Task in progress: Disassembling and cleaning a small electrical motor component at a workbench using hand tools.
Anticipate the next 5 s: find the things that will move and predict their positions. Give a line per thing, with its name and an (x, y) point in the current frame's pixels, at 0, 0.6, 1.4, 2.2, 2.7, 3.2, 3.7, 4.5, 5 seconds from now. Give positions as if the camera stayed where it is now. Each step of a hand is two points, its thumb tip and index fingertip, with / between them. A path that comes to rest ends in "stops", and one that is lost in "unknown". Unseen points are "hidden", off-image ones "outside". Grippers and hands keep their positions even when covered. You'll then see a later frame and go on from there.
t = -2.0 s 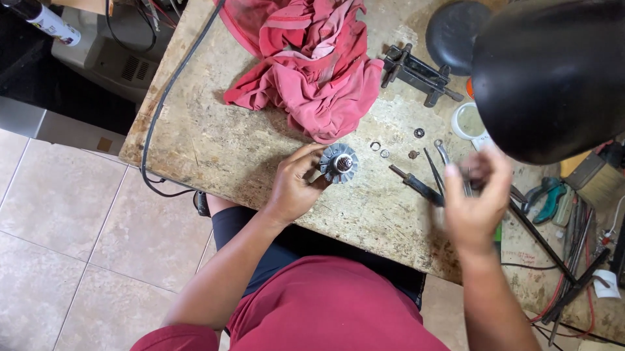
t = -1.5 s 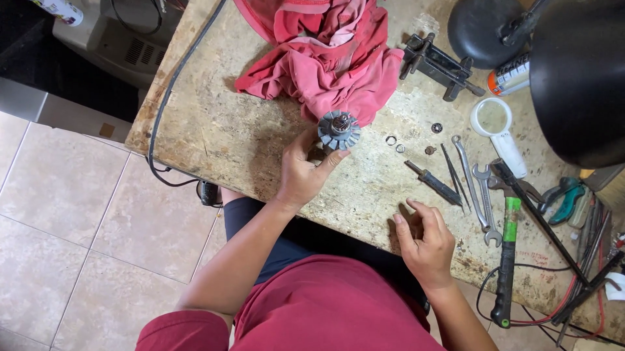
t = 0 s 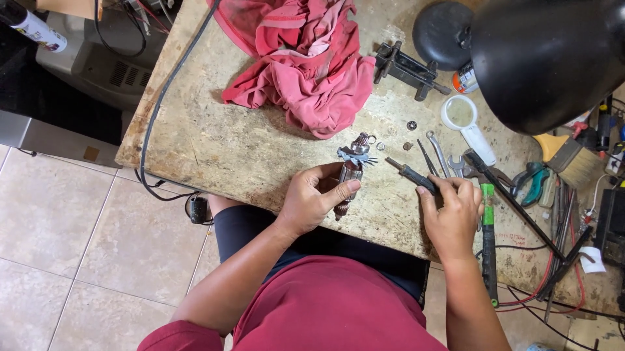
motor armature with gray fan: (352, 173) (355, 178) (364, 191) (369, 197) (368, 200) (364, 203) (352, 190) (336, 208) (338, 214)
left hand: (357, 183)/(352, 171) (361, 188)/(355, 175) (375, 206)/(365, 185) (373, 209)/(364, 185) (375, 210)/(367, 189) (374, 220)/(367, 196) (343, 188)/(351, 184) (338, 225)/(340, 201) (337, 228)/(339, 204)
right hand: (420, 190)/(431, 178) (420, 192)/(432, 179) (418, 187)/(426, 151) (396, 189)/(417, 161) (395, 193)/(432, 175) (394, 205)/(427, 176) (376, 196)/(419, 185) (365, 217)/(368, 201) (363, 227)/(367, 212)

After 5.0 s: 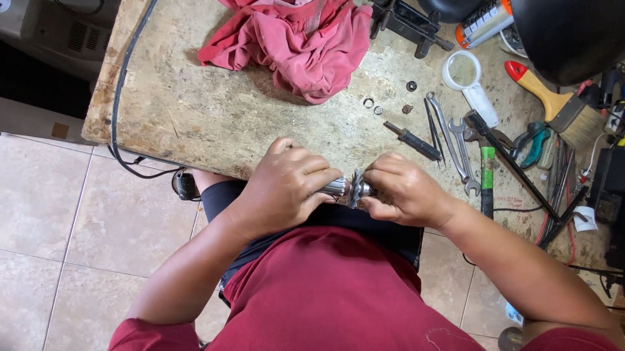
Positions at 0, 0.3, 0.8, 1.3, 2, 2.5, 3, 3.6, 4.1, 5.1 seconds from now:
motor armature with gray fan: (335, 186) (342, 182) (338, 191) (348, 179) (347, 176) (351, 177) (349, 181) (344, 189) (351, 175) (268, 141)
red-pink cloth rag: (293, 31) (293, 31) (293, 31) (293, 31) (293, 31) (293, 31) (293, 31) (293, 31) (293, 31) (278, 4)
left hand: (335, 201)/(337, 175) (338, 182)/(344, 172) (336, 185)/(341, 196) (346, 188)/(348, 169) (341, 187)/(348, 163) (344, 178)/(351, 168) (341, 191)/(344, 168) (346, 203)/(345, 181) (344, 174)/(351, 165) (274, 157)/(264, 127)
right hand: (362, 198)/(366, 182) (368, 197)/(359, 210) (368, 193)/(368, 183) (376, 194)/(372, 199) (373, 188)/(381, 171) (374, 188)/(372, 205) (369, 197)/(376, 183) (369, 203)/(374, 184) (374, 180)/(375, 200) (327, 87)/(315, 56)

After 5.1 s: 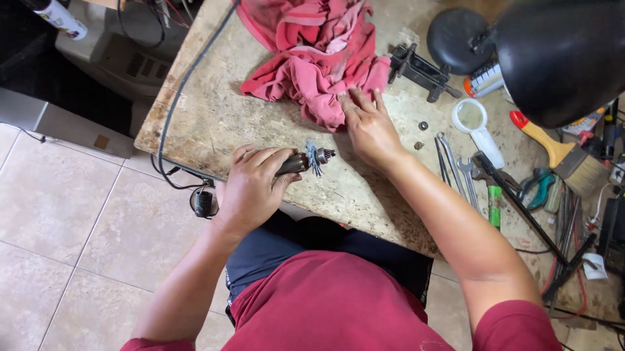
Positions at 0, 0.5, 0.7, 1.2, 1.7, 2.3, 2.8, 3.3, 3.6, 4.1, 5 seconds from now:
motor armature with gray fan: (295, 163) (276, 155) (276, 152) (277, 122) (278, 114) (300, 118) (309, 126) (318, 127) (319, 129) (310, 135) (317, 144)
red-pink cloth rag: (317, 54) (310, 52) (310, 57) (316, 55) (314, 52) (328, 67) (310, 58) (315, 65) stops
left hand: (298, 177)/(293, 150) (287, 169)/(274, 143) (284, 164)/(272, 141) (282, 133)/(273, 111) (283, 126)/(270, 103) (301, 129)/(298, 107) (309, 138)/(306, 116) (308, 131)/(317, 124) (311, 132)/(315, 119) (313, 147)/(311, 126) (312, 155)/(318, 135)
right hand: (349, 122)/(341, 96) (325, 143)/(325, 136) (346, 128)/(343, 120) (388, 91)/(395, 91) (379, 128)/(378, 124) (421, 94)/(417, 101) (345, 130)/(345, 119) (356, 128)/(357, 127) (356, 136)/(359, 131) (352, 140)/(354, 140) (351, 149)/(349, 148)

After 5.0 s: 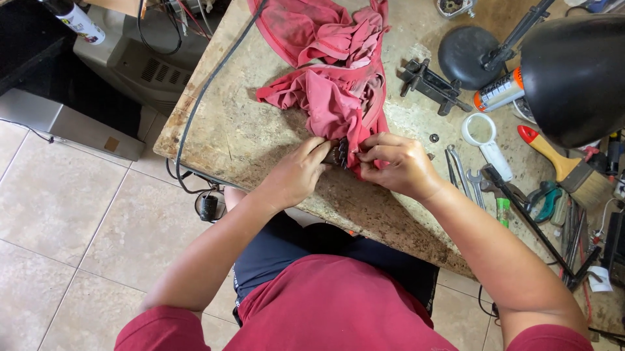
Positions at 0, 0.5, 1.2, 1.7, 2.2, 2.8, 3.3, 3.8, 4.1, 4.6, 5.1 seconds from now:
motor armature with gray fan: (330, 154) (332, 156) (322, 157) (321, 160) (325, 161) (326, 158) (316, 160) stops
left hand: (325, 165)/(330, 145) (341, 170)/(333, 145) (322, 165)/(321, 151) (324, 167)/(316, 153) (314, 158)/(324, 155) (320, 157)/(327, 153) (325, 164)/(315, 153) (315, 165)/(321, 152) (316, 175)/(318, 157) (315, 169)/(313, 155) (306, 161)/(317, 157)
right hand: (364, 161)/(362, 159) (359, 161)/(364, 156) (375, 138)/(377, 136) (399, 130)/(399, 124) (350, 165)/(351, 152) (362, 131)/(362, 127) (378, 140)/(375, 132) (353, 168)/(353, 152) (350, 166)/(349, 155) (411, 109)/(404, 113) (347, 171)/(351, 159)

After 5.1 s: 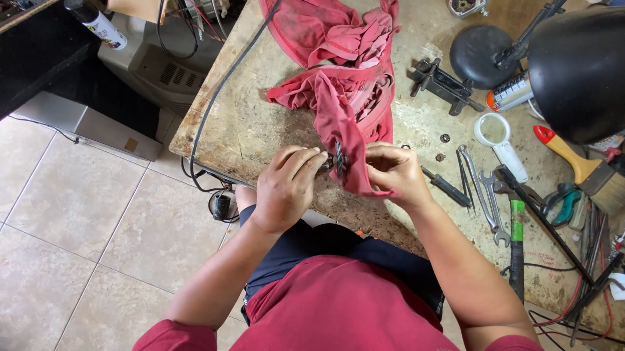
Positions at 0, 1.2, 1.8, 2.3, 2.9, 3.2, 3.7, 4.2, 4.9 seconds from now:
motor armature with gray fan: (325, 162) (327, 168) (325, 162) (315, 167) (322, 171) (334, 177) (372, 180) (384, 195) (389, 203)
red-pink cloth rag: (340, 80) (340, 83) (342, 86) (345, 84) (328, 47) (331, 47) (346, 67) stops
left hand: (314, 159)/(325, 155) (318, 185)/(320, 169) (321, 161)/(321, 164) (323, 175)/(310, 162) (331, 183)/(329, 167) (340, 185)/(344, 165) (381, 194)/(378, 179) (396, 208)/(396, 182) (392, 216)/(399, 194)
right hand: (356, 170)/(359, 158) (361, 176)/(361, 171) (381, 138)/(383, 140) (393, 120)/(390, 115) (343, 83)/(342, 67) (369, 106)/(374, 87) (411, 183)/(411, 170) (413, 199)/(413, 179) (409, 214)/(413, 199)

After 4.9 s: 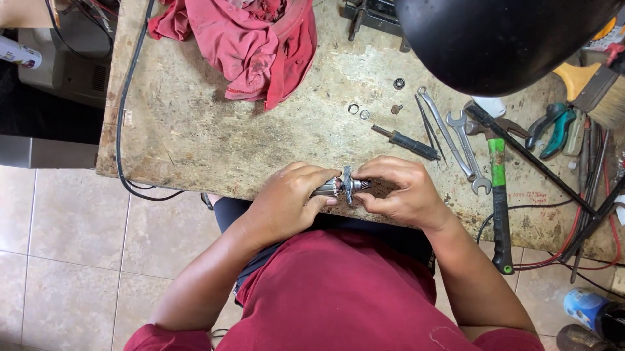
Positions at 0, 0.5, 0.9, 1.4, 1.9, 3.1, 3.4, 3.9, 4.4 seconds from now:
motor armature with gray fan: (329, 186) (330, 191) (342, 184) (334, 191) (331, 198) (305, 164) (240, 144) (232, 153) (244, 154)
red-pink cloth rag: (249, 35) (249, 35) (249, 35) (249, 35) (249, 35) (249, 35) (233, 7) outside outside
left hand: (334, 201)/(339, 173) (335, 208)/(340, 180) (334, 184)/(344, 175) (337, 205)/(336, 179) (336, 201)/(338, 200) (311, 173)/(310, 151) (255, 153)/(232, 132) (235, 155)/(231, 139) (249, 162)/(243, 143)
right hand: (352, 194)/(354, 175) (353, 198)/(357, 182) (362, 191)/(363, 177) (359, 203)/(363, 182) (357, 207)/(361, 186) (344, 189)/(354, 143) (292, 99)/(283, 57) (288, 78)/(275, 66) (282, 83)/(276, 52)

